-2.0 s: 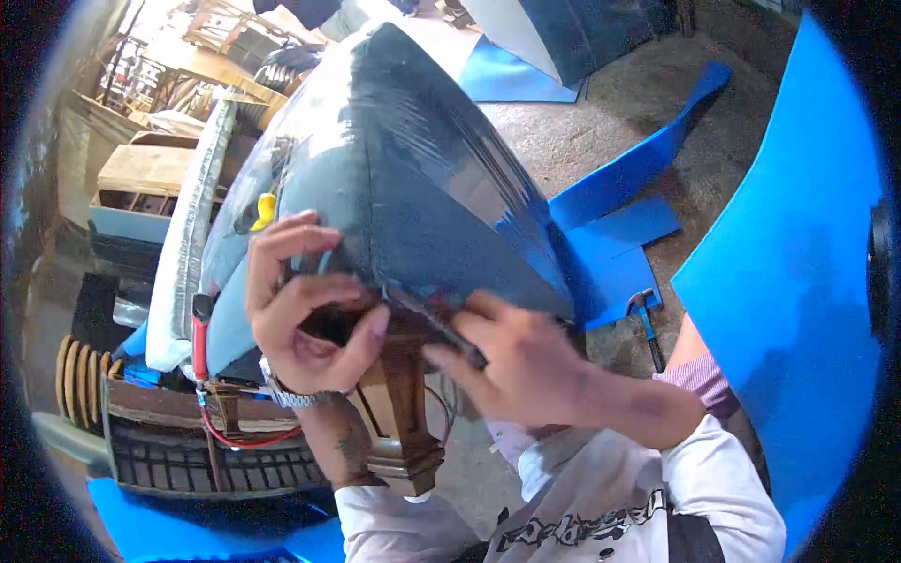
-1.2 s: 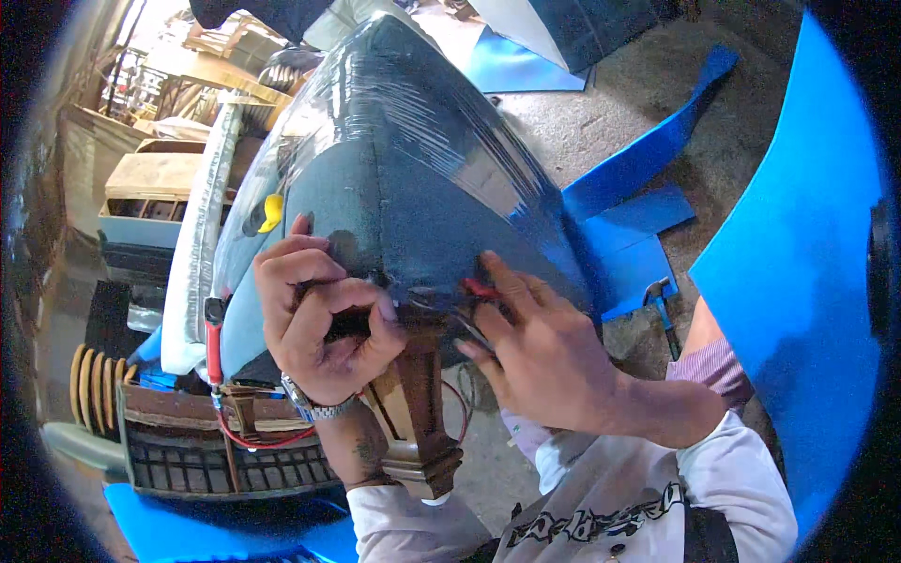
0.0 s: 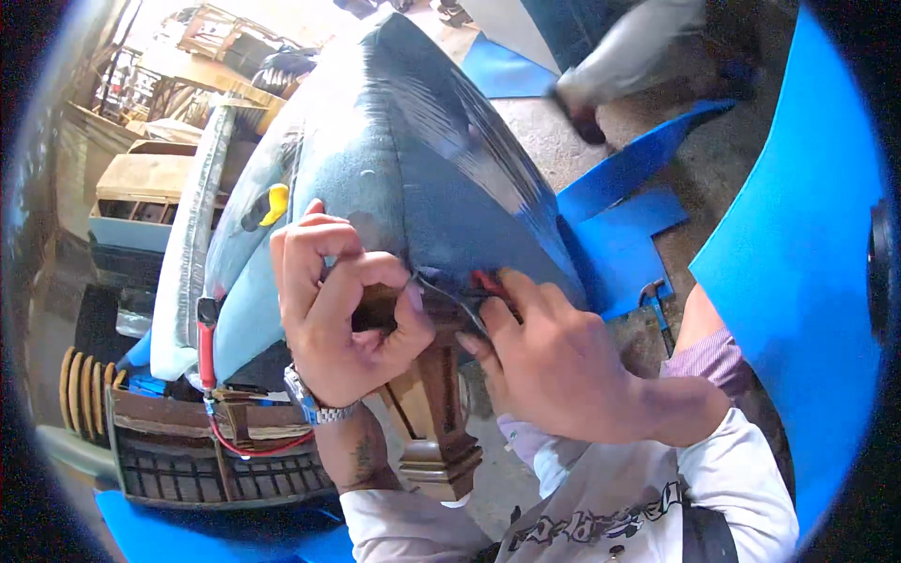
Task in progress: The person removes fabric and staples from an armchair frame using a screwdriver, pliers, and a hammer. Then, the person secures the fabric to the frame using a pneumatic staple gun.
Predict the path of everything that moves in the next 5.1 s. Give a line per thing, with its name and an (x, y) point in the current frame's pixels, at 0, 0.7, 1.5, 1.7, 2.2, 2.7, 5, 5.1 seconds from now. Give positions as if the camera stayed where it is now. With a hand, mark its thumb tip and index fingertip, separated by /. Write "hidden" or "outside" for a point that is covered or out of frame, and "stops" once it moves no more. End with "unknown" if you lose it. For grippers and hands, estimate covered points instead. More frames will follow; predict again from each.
red and black pliers: (462, 293) (505, 301) (543, 263) (517, 227) (485, 215) (493, 192) (502, 321) (543, 325)
left hand: (410, 296)/(390, 276) (412, 298)/(427, 242) (411, 308)/(407, 273) (424, 311)/(408, 282) (426, 271)/(417, 258) (417, 280)/(408, 261) (379, 253)/(381, 221) (365, 242)/(371, 214)
right hand: (471, 342)/(490, 310) (511, 333)/(512, 318) (515, 303)/(512, 292) (476, 281)/(478, 251) (450, 268)/(450, 261) (451, 268)/(459, 249) (549, 361)/(560, 347) (573, 337)/(566, 330)

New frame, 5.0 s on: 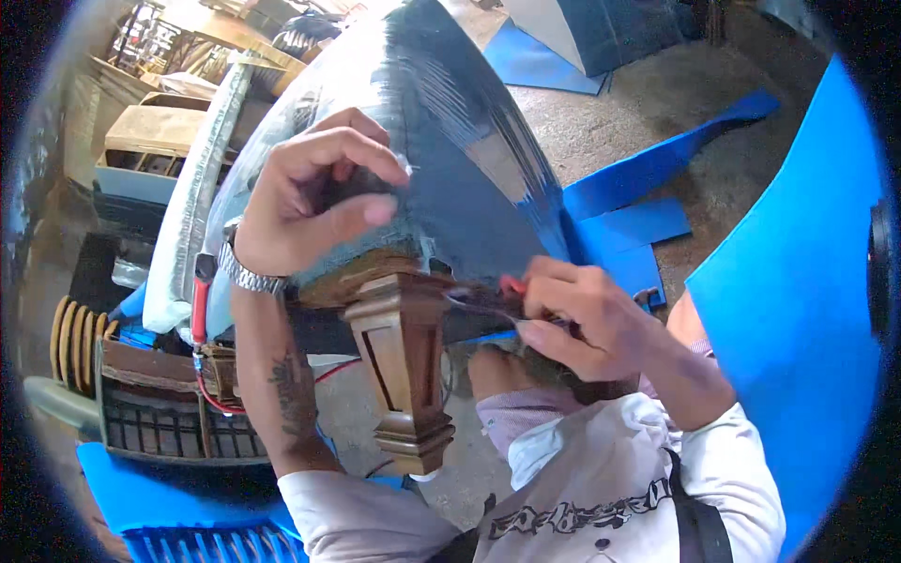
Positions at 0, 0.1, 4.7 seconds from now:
red and black pliers: (496, 300) (532, 313) hidden
blue-handled claw hammer: (645, 300) (645, 300) (660, 348)
left hand: (393, 219)/(399, 190) (382, 207)/(391, 182) (583, 317)/(593, 298)
right hand: (535, 343)/(547, 333) (561, 329)/(555, 322) (628, 349)/(637, 351)

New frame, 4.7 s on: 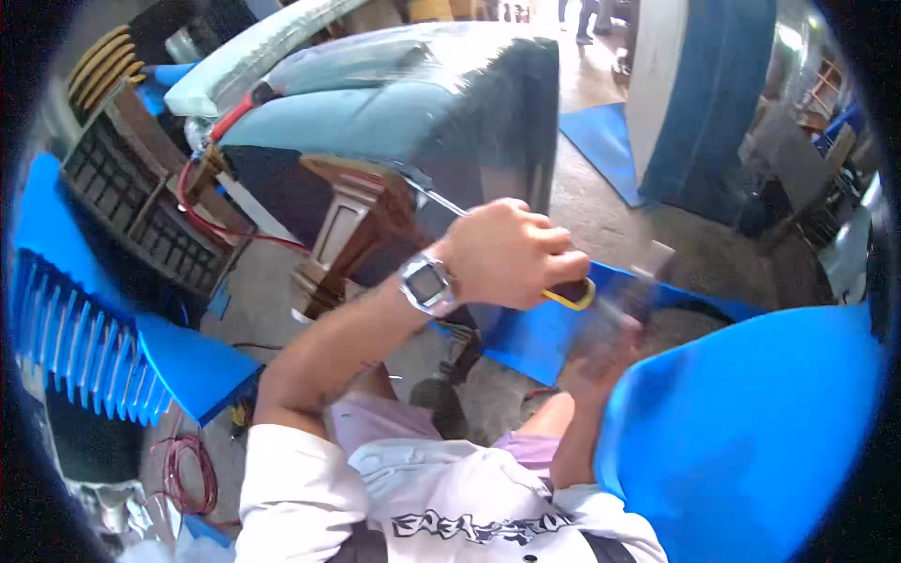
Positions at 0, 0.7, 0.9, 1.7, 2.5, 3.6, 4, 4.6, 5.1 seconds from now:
yellow and black screwdriver: (496, 239) (497, 280) (531, 241) (559, 221) (584, 166) (602, 215) (589, 205) (636, 165) (585, 231)
blue-handled claw hammer: (622, 310) (649, 331) (650, 332) (661, 344) (692, 305) (680, 350) (702, 384) (659, 336) (699, 289)
left hand: (545, 288)/(568, 267) (579, 304)/(576, 284) (590, 301)/(591, 288) (647, 314)/(649, 295) (650, 259)/(669, 233) (690, 327)/(679, 309) (670, 313)/(665, 292) (733, 303)/(728, 283) (673, 341)/(658, 331)
right hand: (595, 330)/(606, 333) (669, 336)/(637, 317) (670, 328)/(640, 313) (685, 336)/(658, 310) (723, 361)/(711, 323) (726, 320)/(707, 295) (710, 383)/(701, 339) (707, 331)/(679, 305) (690, 325)/(666, 299)

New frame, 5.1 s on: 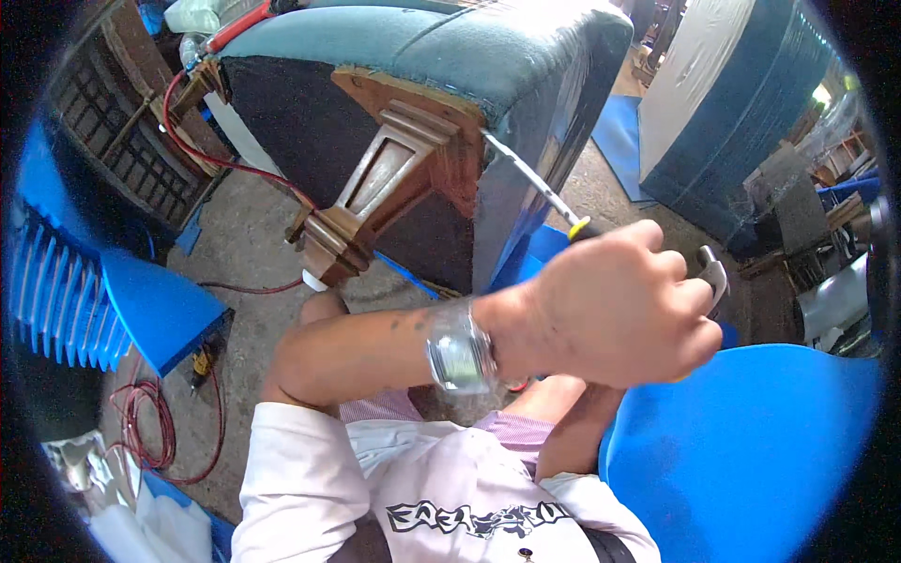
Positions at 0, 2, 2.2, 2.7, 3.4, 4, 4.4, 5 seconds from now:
yellow and black screwdriver: (583, 231) (586, 196) (591, 193) (577, 168) (554, 265) (542, 307) (561, 252) (542, 239)
blue-handled claw hammer: (700, 289) (712, 313) (704, 317) (667, 308) (688, 301) (583, 164) (612, 156) (571, 153)
left hand: (673, 343)/(658, 333) (673, 317)/(653, 298) (674, 309)/(666, 286) (656, 250)/(656, 230) (605, 405)/(605, 395) (600, 428)/(593, 413) (622, 393)/(602, 379) (611, 363)/(610, 342)
right hand: (691, 325)/(666, 299) (710, 334)/(698, 299) (706, 324)/(691, 289) (707, 345)/(672, 300) (707, 304)/(675, 282) (491, 133)/(552, 148) (533, 118)/(588, 134) (499, 123)/(550, 138)

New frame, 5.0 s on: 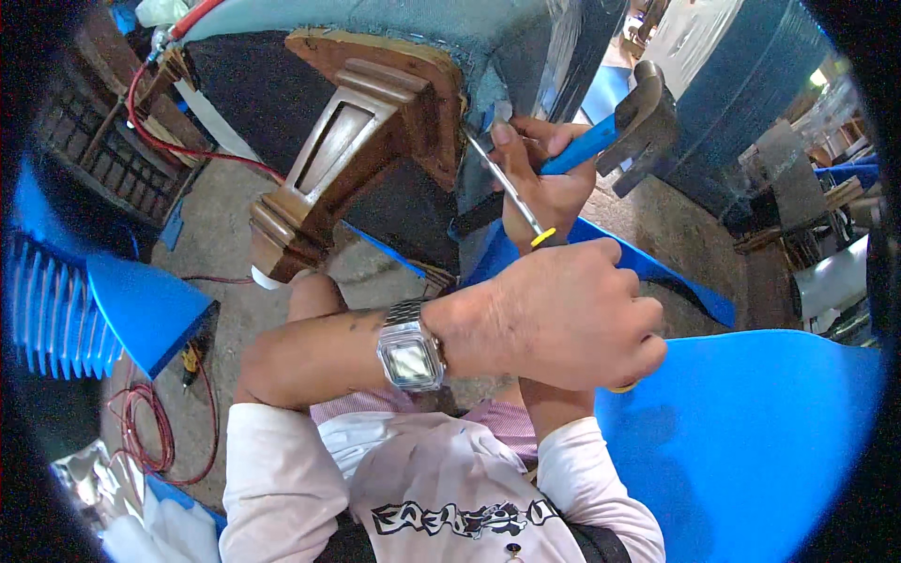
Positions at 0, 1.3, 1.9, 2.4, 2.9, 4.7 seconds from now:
yellow and black screwdriver: (545, 239) (565, 205) (471, 250) (633, 335) (520, 389) hidden
blue-handled claw hammer: (574, 153) (706, 399) (621, 333) (604, 357) (549, 251) (556, 444)
left hand: (612, 363)/(612, 342) (629, 292)/(640, 270) (555, 296)/(550, 283) (706, 389)/(703, 380) (583, 466)/(579, 457) (519, 486)/(523, 473)
right hand: (503, 123)/(553, 139) (709, 468)/(712, 390) (653, 332)/(613, 320) (658, 336)/(624, 333) (468, 248)/(531, 238) (564, 412)/(560, 424)

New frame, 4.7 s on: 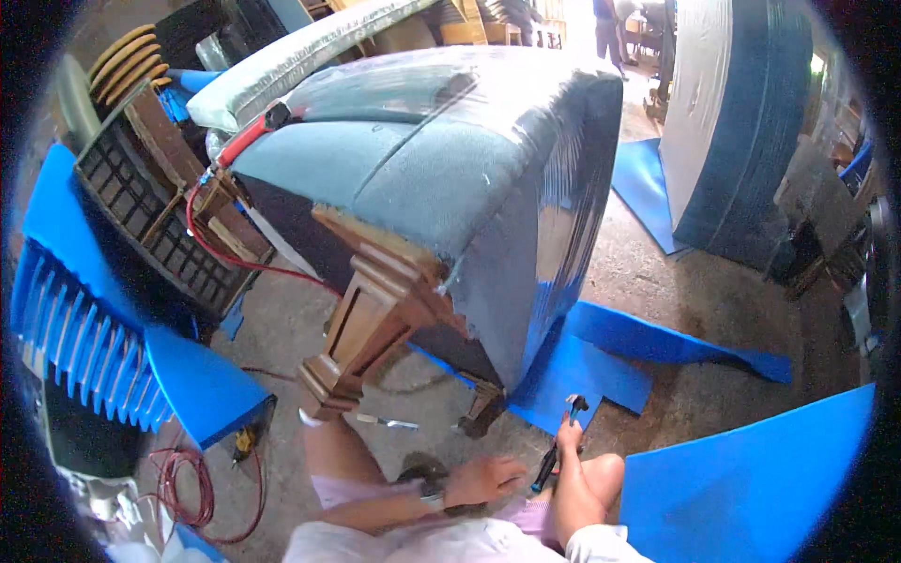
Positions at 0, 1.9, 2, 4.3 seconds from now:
blue-handled claw hammer: (558, 443) (618, 452) (618, 452) hidden
red pneumatic staple gun: (252, 134) (366, 101) (357, 105) (531, 273)
left hand: (519, 487)/(523, 473) (366, 112)/(357, 92) (346, 120)/(338, 103) (400, 180)/(385, 182)
right hand: (566, 411)/(562, 423) (661, 418)/(670, 415) (661, 411)/(670, 407) (575, 282)/(517, 214)

